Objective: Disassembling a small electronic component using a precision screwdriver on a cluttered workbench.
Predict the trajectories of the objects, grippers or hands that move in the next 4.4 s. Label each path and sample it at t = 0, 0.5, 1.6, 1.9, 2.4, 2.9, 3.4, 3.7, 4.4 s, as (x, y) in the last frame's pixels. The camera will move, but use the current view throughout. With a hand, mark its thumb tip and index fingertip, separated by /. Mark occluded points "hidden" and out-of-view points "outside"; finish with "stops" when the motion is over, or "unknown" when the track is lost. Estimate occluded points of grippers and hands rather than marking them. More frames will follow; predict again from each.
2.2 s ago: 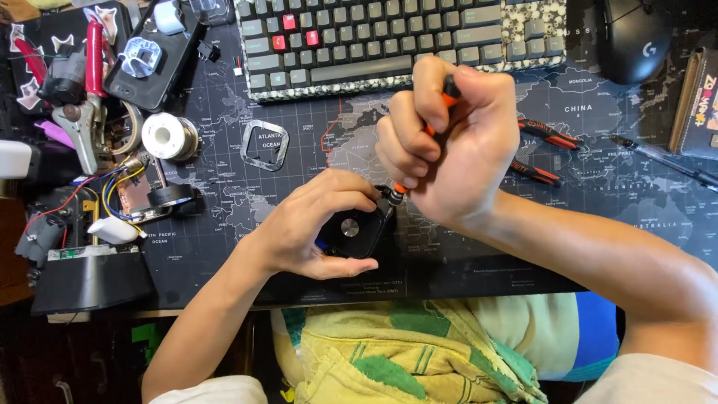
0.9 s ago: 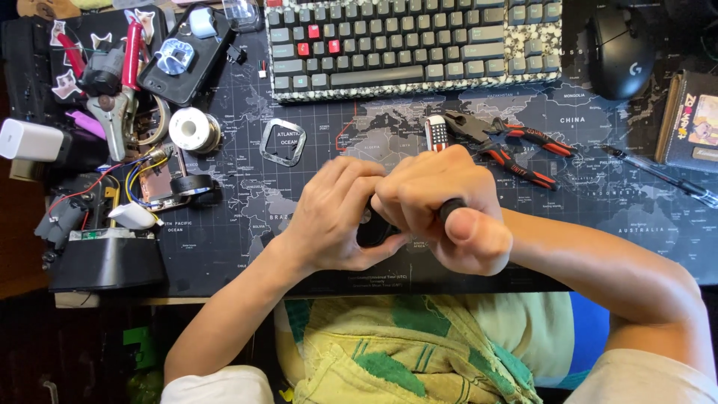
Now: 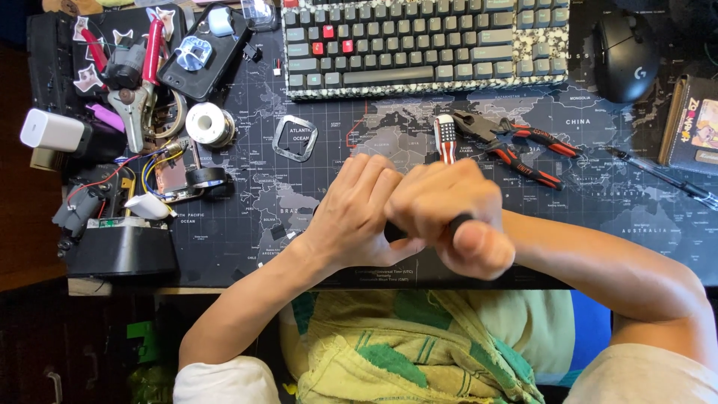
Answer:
orange and black precision screwdriver: (432, 218) (430, 232) (456, 194) (471, 184) (469, 207) (460, 224) (436, 225) (471, 186) (465, 219)
left hand: (431, 239)/(394, 200) (433, 235)/(393, 193) (426, 227)/(385, 198) (425, 225)/(390, 195) (423, 223)/(391, 195) (427, 227)/(387, 197) (418, 222)/(386, 197) (429, 225)/(389, 196) (427, 225)/(391, 196)
right hand: (467, 231)/(448, 242) (455, 256)/(420, 255) (443, 205)/(451, 200) (469, 186)/(471, 183) (468, 199)/(468, 199) (438, 224)/(455, 225) (419, 228)/(444, 237) (464, 189)/(468, 192) (460, 216)/(456, 218)

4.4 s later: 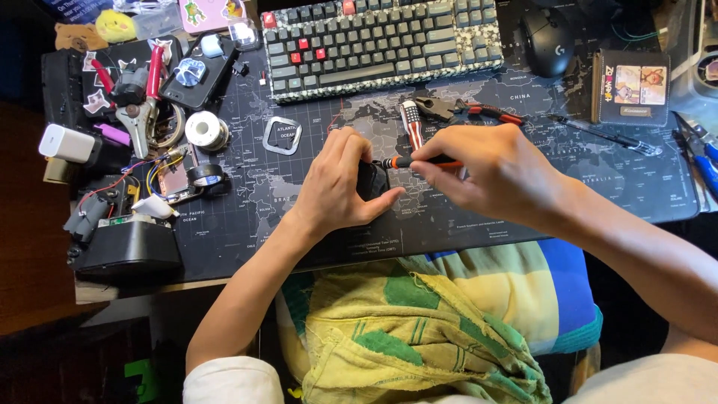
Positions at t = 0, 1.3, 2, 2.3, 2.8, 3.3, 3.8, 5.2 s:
orange and black precision screwdriver: (426, 162) (423, 132) (429, 148) (427, 153) (420, 156) (411, 158) (430, 142) (426, 137)
small black electronic component with silver disc: (368, 181) (369, 181) (354, 187) (354, 182) stops
left hand: (402, 187)/(367, 164) (402, 191)/(367, 163) (369, 211)/(374, 164) (371, 213)/(367, 155) (377, 209)/(367, 157) (379, 201)/(368, 158) stops
right hand: (422, 160)/(419, 161) (423, 129)/(424, 133) (418, 144)/(419, 142) (426, 143)/(425, 147) (409, 152)/(411, 153) (399, 160)/(406, 161) (429, 138)/(430, 143) (425, 134)/(428, 139)

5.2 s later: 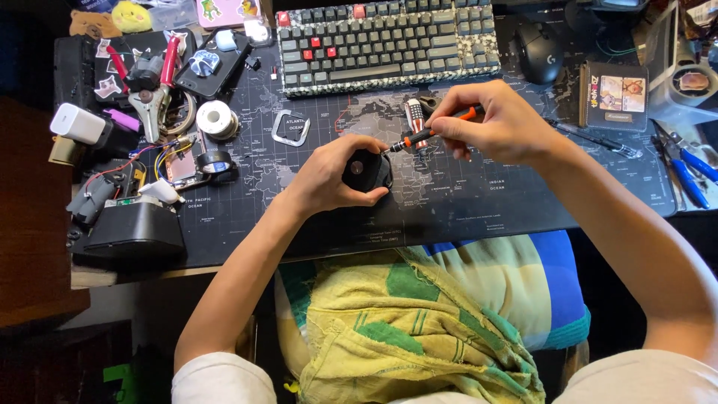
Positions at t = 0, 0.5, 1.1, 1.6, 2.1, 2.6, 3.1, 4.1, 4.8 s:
orange and black precision screwdriver: (432, 130) (425, 147) (433, 138) (432, 145) (421, 159) (434, 139) (436, 145) (436, 140) (487, 85)
left hand: (386, 191)/(379, 151) (386, 191)/(379, 152) (388, 190)/(380, 148) (386, 190)/(379, 148) (386, 190)/(378, 152) (387, 190)/(379, 148) (384, 190)/(380, 150) (385, 189)/(380, 149) (385, 193)/(374, 137)
right hand: (431, 127)/(433, 133) (417, 148)/(421, 147) (436, 132)/(433, 136) (431, 143)/(432, 142) (401, 164)/(410, 165) (438, 135)/(434, 138) (436, 139)/(436, 139) (437, 136)/(434, 141) (482, 71)/(497, 69)

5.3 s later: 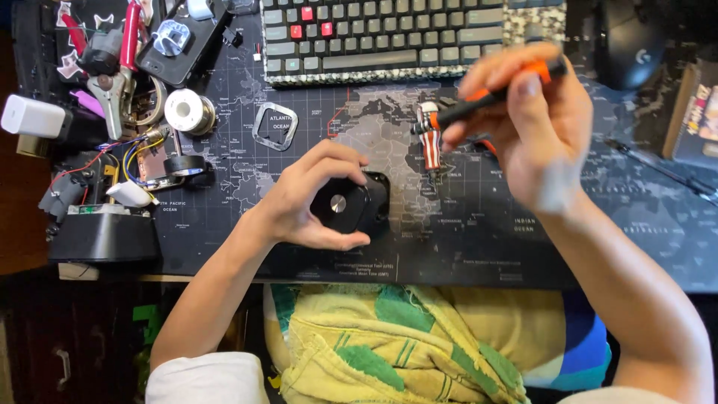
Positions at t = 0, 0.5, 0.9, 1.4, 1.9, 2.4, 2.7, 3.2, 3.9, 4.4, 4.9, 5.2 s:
orange and black precision screwdriver: (489, 98) (444, 165) (437, 193) (376, 232) (380, 224) (422, 193) (443, 175) (428, 211) (341, 233) (436, 173) (432, 216) (411, 232)
small black electronic component with silver disc: (347, 205) (347, 205) (347, 205) (350, 216) (356, 217) (357, 208) (357, 207) (354, 209) (344, 215) (359, 210) stops
left hand: (369, 239)/(359, 180) (370, 239)/(360, 180) (369, 237)/(364, 186) (376, 221)/(362, 190) (371, 211)/(367, 191) (374, 206)/(383, 178) (367, 201)/(386, 175) (365, 202)/(387, 173) (375, 208)/(372, 180) (365, 203)/(390, 170) stops
right hand: (522, 80)/(496, 86) (469, 156)/(475, 146) (464, 204)/(470, 181) (383, 246)/(373, 240) (383, 243)/(370, 235) (452, 198)/(447, 190) (478, 174)/(483, 162) (450, 214)/(461, 199) (344, 246)/(336, 227) (466, 165)/(470, 153) (447, 225)/(458, 208) (404, 241)/(409, 238)

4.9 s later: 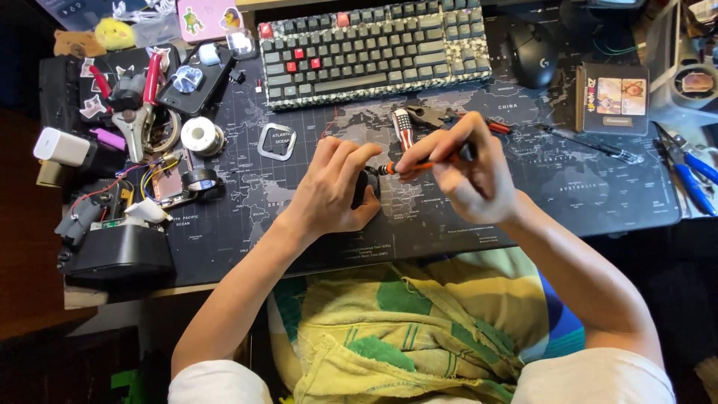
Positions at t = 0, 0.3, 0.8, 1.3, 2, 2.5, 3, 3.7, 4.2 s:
orange and black precision screwdriver: (422, 163) (409, 176) (404, 158) (421, 142) (392, 189) (424, 146) (405, 184) (418, 152) (423, 151)
right hand: (434, 165)/(439, 155) (404, 187)/(408, 178) (396, 162)/(396, 155) (440, 129)/(440, 124) (384, 194)/(384, 190) (445, 133)/(446, 132) (399, 194)/(407, 187) (425, 146)/(428, 140) (440, 143)/(443, 135)

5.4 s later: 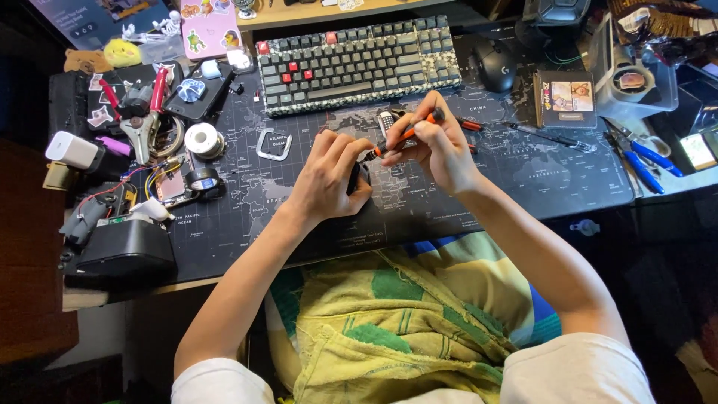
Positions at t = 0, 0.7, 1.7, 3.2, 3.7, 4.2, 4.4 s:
orange and black precision screwdriver: (404, 135) (374, 180) (385, 180) (391, 157) (407, 143) stops
right hand: (415, 124)/(418, 123) (371, 185)/(370, 179) (377, 190)/(374, 189) (386, 164)/(387, 158) (425, 131)/(424, 132) (426, 138)/(424, 138) (426, 138)/(425, 138)

